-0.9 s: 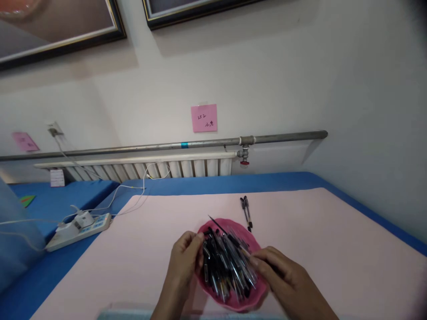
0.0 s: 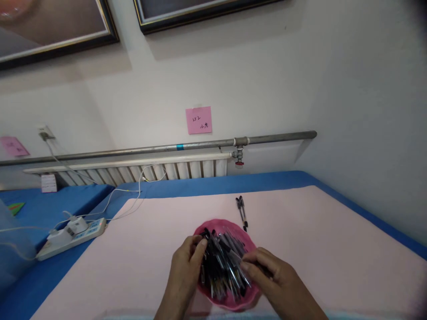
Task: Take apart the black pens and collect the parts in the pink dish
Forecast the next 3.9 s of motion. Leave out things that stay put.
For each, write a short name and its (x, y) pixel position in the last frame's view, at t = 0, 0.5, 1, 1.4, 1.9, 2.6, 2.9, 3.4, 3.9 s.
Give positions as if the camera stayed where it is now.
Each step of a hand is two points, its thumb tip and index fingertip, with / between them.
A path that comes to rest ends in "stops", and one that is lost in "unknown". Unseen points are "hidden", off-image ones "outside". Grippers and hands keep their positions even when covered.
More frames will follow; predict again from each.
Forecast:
black pen with clear barrel: (250, 265) (238, 278) (248, 259) (248, 256) (253, 257) (250, 254) (260, 242) hidden hidden
thin black ink refill: (223, 246) (224, 261) hidden hidden hidden hidden hidden hidden hidden
left hand: (211, 239)/(209, 245) (219, 243)/(215, 257) (219, 248)/(221, 257) (251, 281)/(241, 289) (258, 276)/(252, 297) (257, 272)/(250, 293) (231, 256)/(232, 278) (212, 254)/(214, 259) (210, 261)/(216, 256)
right hand: (242, 261)/(242, 273) (234, 277)/(234, 290) (245, 251)/(250, 264) (246, 253)/(249, 264) (246, 256)/(251, 256) (243, 258)/(243, 252) (255, 242)/(249, 228) (254, 235)/(248, 233) (243, 217)/(245, 217)

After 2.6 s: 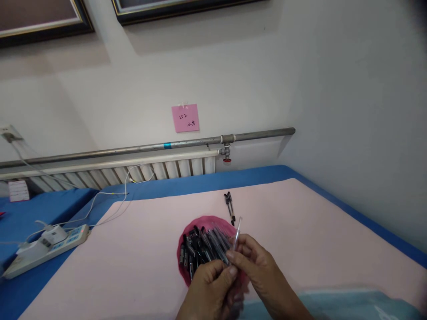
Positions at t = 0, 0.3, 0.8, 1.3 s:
black pen with clear barrel: (235, 246) (245, 234) hidden hidden
left hand: (241, 263)/(235, 284) (217, 251)/(219, 271) (200, 251)/(203, 255) (199, 258)/(205, 252)
right hand: (228, 251)/(229, 245) (239, 235)/(235, 222) (240, 228)/(235, 226) (231, 212)/(233, 212)

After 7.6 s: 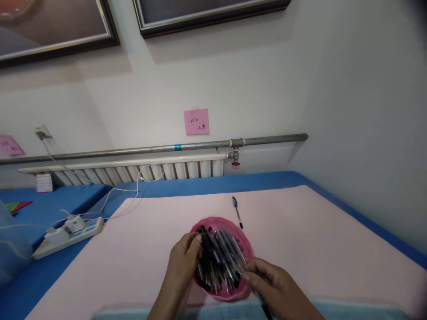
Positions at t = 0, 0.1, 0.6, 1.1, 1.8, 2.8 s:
black pen with clear barrel: (252, 284) (252, 282) (256, 259) (258, 261) (255, 263) hidden
right hand: (243, 271)/(250, 283) (243, 267)/(249, 279) (249, 254)/(253, 265) (252, 254)/(255, 264) (253, 255)/(253, 265) (241, 216)/(241, 222)

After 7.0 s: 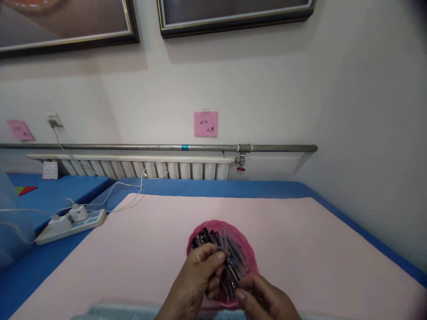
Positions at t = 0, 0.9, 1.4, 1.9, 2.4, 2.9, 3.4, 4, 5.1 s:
black pen with clear barrel: (244, 289) (249, 288) (251, 288) (256, 267) (256, 270) (257, 270) (257, 268) (264, 263) hidden
left hand: (226, 252)/(227, 256) (210, 237)/(210, 245) (200, 234)/(199, 236) (246, 291)/(250, 295) (255, 291)/(251, 301) (253, 285)/(252, 303) (259, 288)/(251, 299) (218, 247)/(217, 257) (194, 240)/(198, 242)

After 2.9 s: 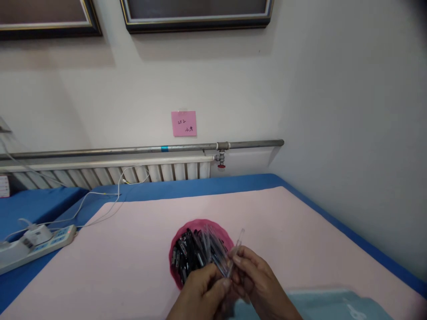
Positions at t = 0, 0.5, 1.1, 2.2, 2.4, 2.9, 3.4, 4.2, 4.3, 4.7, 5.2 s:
black pen with clear barrel: (233, 260) (232, 259) (240, 253) hidden hidden hidden hidden hidden hidden hidden hidden
left hand: (230, 276)/(230, 293) (234, 278)/(228, 290) (197, 246)/(197, 256) (175, 243)/(180, 244) (183, 243)/(185, 234) (177, 239)/(179, 232) (172, 234)/(173, 228) (175, 240)/(171, 229) (178, 243)/(171, 229) (177, 245)/(170, 230) (169, 241)/(170, 233)
right hand: (232, 252)/(232, 258) (233, 253)/(234, 263) (237, 248)/(240, 260) (224, 225)/(220, 228) (225, 226)/(222, 225) (225, 232)/(217, 227) (220, 233)/(214, 229) (197, 239)/(192, 244) (197, 237)/(193, 244) (196, 226)/(187, 224) (187, 251)/(178, 252)

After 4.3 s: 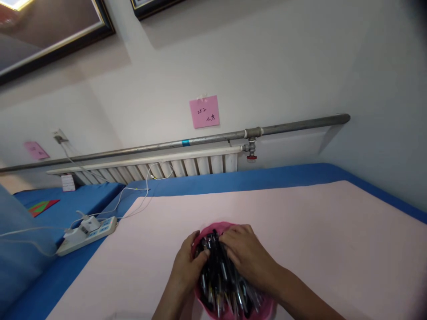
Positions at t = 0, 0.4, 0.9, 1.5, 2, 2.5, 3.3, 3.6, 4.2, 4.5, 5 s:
left hand: (205, 249)/(197, 230) (205, 251)/(196, 231) (195, 245)/(197, 235) (206, 247)/(211, 236) (222, 260)/(227, 249) (212, 253)/(218, 244) (216, 256)/(224, 245) (202, 248)/(206, 237) (189, 241)/(193, 235) (189, 241)/(194, 236) (196, 244)/(201, 238)
right hand: (227, 245)/(222, 252) (225, 233)/(214, 230) (216, 263)/(206, 262) (231, 278)/(222, 280) (261, 276)/(247, 266) (247, 291)/(231, 278) (245, 304)/(229, 295) (253, 304)/(235, 291) (210, 308)/(210, 312) (211, 311)/(209, 315) (223, 288)/(219, 299)

